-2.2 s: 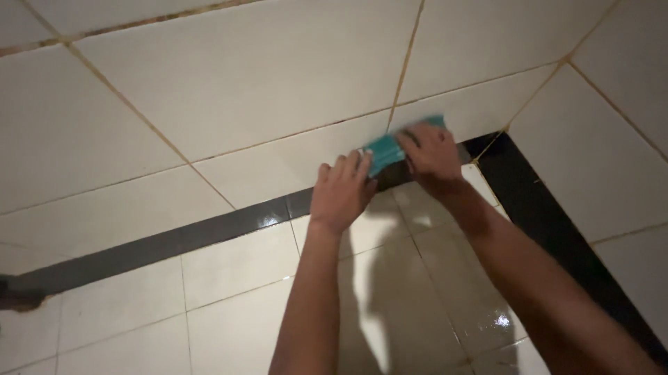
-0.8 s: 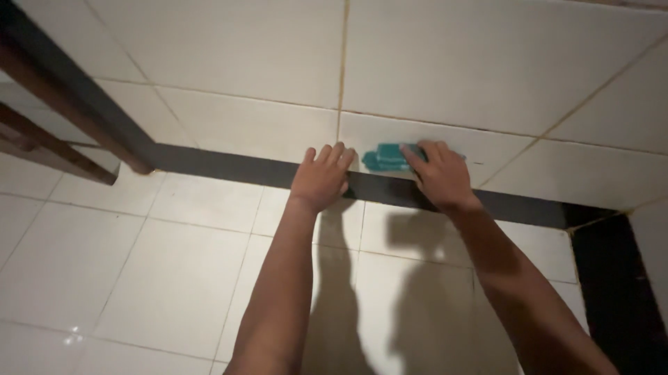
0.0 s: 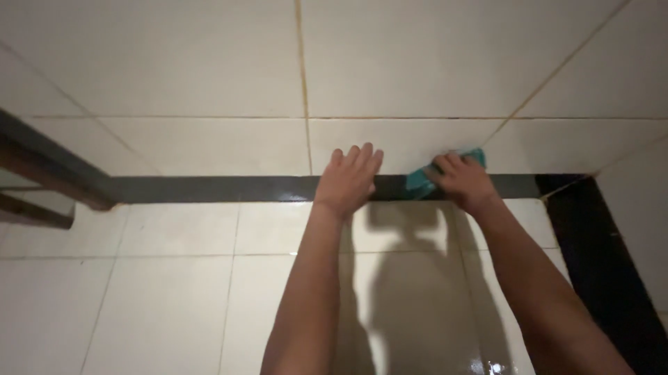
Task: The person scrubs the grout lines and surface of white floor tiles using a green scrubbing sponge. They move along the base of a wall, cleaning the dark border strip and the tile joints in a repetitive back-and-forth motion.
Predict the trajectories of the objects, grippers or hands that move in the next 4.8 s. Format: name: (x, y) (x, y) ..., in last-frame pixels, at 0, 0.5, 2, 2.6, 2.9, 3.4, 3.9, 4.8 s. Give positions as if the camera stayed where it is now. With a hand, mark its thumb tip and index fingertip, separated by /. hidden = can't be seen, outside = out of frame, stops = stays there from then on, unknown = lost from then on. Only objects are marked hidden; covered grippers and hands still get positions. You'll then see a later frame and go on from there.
teal scrub brush: (445, 172) (493, 164) (528, 166) (620, 38) outside outside hidden outside
left hand: (368, 184)/(376, 153) (417, 187)/(430, 165) (511, 175)/(516, 154) (588, 44)/outside outside unknown
right hand: (448, 186)/(423, 167) (504, 176)/(487, 151) (537, 170)/(532, 165) (617, 63)/(622, 42) outside outside outside outside

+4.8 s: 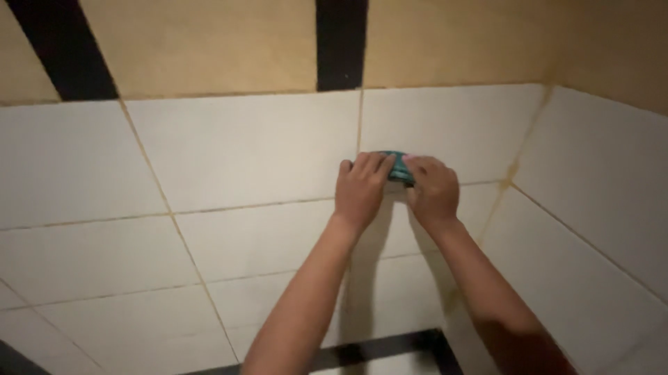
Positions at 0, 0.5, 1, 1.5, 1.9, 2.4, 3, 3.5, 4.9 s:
teal scrub brush: (395, 167) (396, 92) (398, 119) (420, 146) (426, 212) (412, 159) (413, 148) (447, 211) (421, 196)
left hand: (377, 174)/(389, 155) (371, 107)/(380, 86) (378, 134)/(382, 114) (397, 161)/(405, 140) (410, 217)/(420, 200) (384, 171)/(398, 157) (391, 159)/(405, 138) (427, 226)/(440, 206) (396, 203)/(407, 188)
right hand: (413, 184)/(406, 158) (416, 106)/(402, 83) (419, 120)/(407, 111) (438, 162)/(423, 138) (441, 222)/(434, 206) (426, 167)/(413, 149) (428, 156)/(421, 143) (463, 224)/(454, 201) (436, 212)/(424, 188)

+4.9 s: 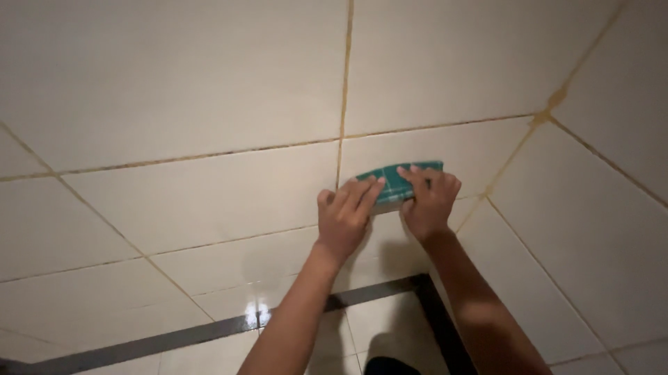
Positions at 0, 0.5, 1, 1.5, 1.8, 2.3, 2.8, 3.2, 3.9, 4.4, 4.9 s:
teal scrub brush: (398, 182) (382, 214) (386, 263) (444, 284) (456, 292) (514, 211) (445, 262) (459, 281) (433, 295) (387, 301) (378, 300)
left hand: (364, 196)/(380, 178) (358, 226)/(368, 215) (370, 267)/(375, 253) (440, 281)/(437, 279) (453, 291)/(450, 280) (414, 297)/(426, 272) (379, 314)/(387, 286) (389, 321)/(389, 299) (344, 340)/(345, 314) (333, 343)/(331, 315) (329, 349)/(329, 320)
right hand: (414, 196)/(401, 168) (391, 217)/(386, 207) (402, 259)/(397, 254) (452, 294)/(450, 280) (466, 307)/(465, 290) (524, 226)/(523, 210) (455, 271)/(443, 258) (465, 287)/(454, 275) (439, 296)/(430, 290) (389, 301)/(372, 298) (385, 301)/(367, 296)

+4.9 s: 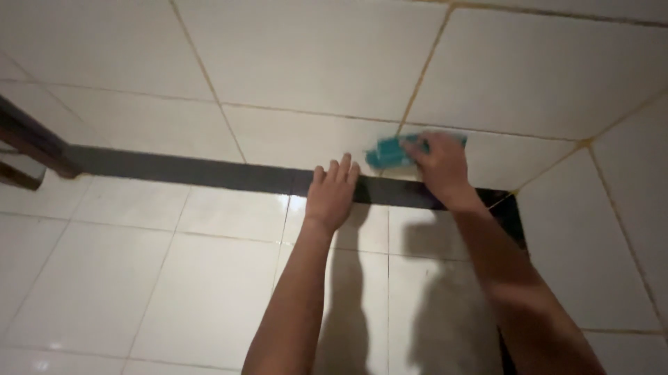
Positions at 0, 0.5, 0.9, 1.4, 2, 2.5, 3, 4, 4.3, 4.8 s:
teal scrub brush: (414, 151) (455, 136) (493, 145) (446, 190) (450, 197) (433, 199) (428, 189) (446, 196) (453, 199) (452, 193)
left hand: (345, 189)/(353, 161) (356, 179)/(368, 152) (382, 184)/(392, 160) (426, 206)/(426, 168) (432, 206)/(440, 186) (418, 193)/(425, 177) (405, 196)/(413, 179) (428, 192)/(437, 183) (433, 202)/(439, 192) (436, 199)/(441, 184)
right hand: (421, 156)/(403, 143) (462, 148)/(450, 128) (494, 156)/(484, 134) (463, 187)/(461, 176) (459, 208)/(456, 187) (432, 216)/(439, 178) (435, 202)/(435, 178) (459, 209)/(459, 193) (471, 204)/(465, 194) (467, 200)/(467, 194)

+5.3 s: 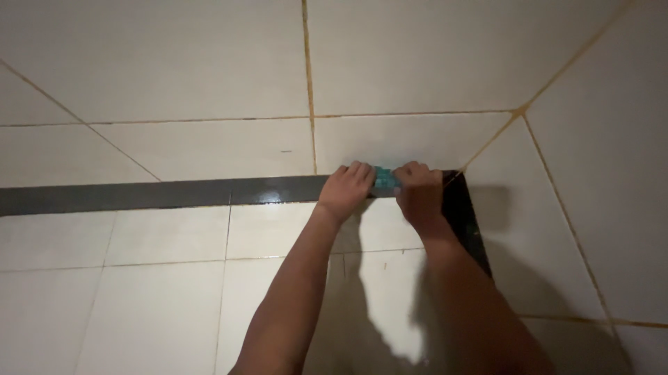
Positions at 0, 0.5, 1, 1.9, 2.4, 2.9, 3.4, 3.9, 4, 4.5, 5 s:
teal scrub brush: (384, 179) (433, 115) (451, 102) (382, 213) (408, 226) (418, 210) (455, 189) (452, 195) (467, 187) (449, 183) (374, 195)
left hand: (363, 186)/(369, 170) (397, 133)/(412, 107) (412, 124)/(435, 98) (358, 223)/(366, 208) (394, 232)/(408, 210) (408, 225)/(441, 216) (463, 203)/(477, 188) (463, 209)/(476, 197) (478, 202)/(498, 183) (451, 200)/(479, 178) (374, 211)/(403, 193)
right hand: (397, 192)/(395, 176) (444, 137)/(444, 118) (463, 122)/(461, 98) (400, 220)/(396, 206) (422, 229)/(422, 224) (470, 245)/(468, 229) (477, 247)/(472, 237) (477, 243)/(475, 231) (469, 242)/(467, 230) (450, 237)/(450, 224) (449, 232)/(446, 216)

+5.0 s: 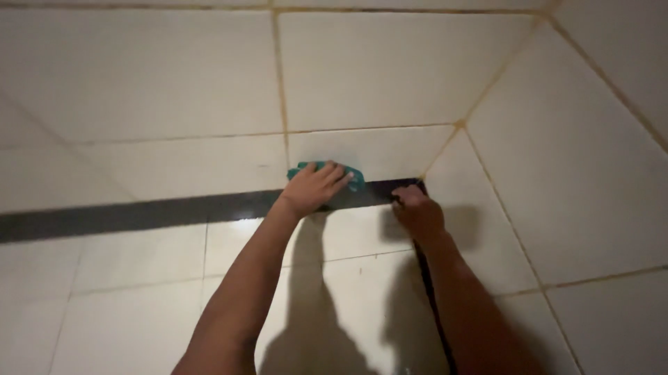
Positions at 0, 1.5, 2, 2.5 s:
teal scrub brush: (326, 176) (220, 163) (247, 177) (300, 154)
left hand: (327, 191)/(351, 173) (198, 173)/(201, 150) (199, 194)/(188, 171) (262, 199)/(259, 173)
right hand: (396, 208)/(394, 195) (248, 172)/(226, 155) (264, 176)/(248, 167) (309, 164)/(299, 153)

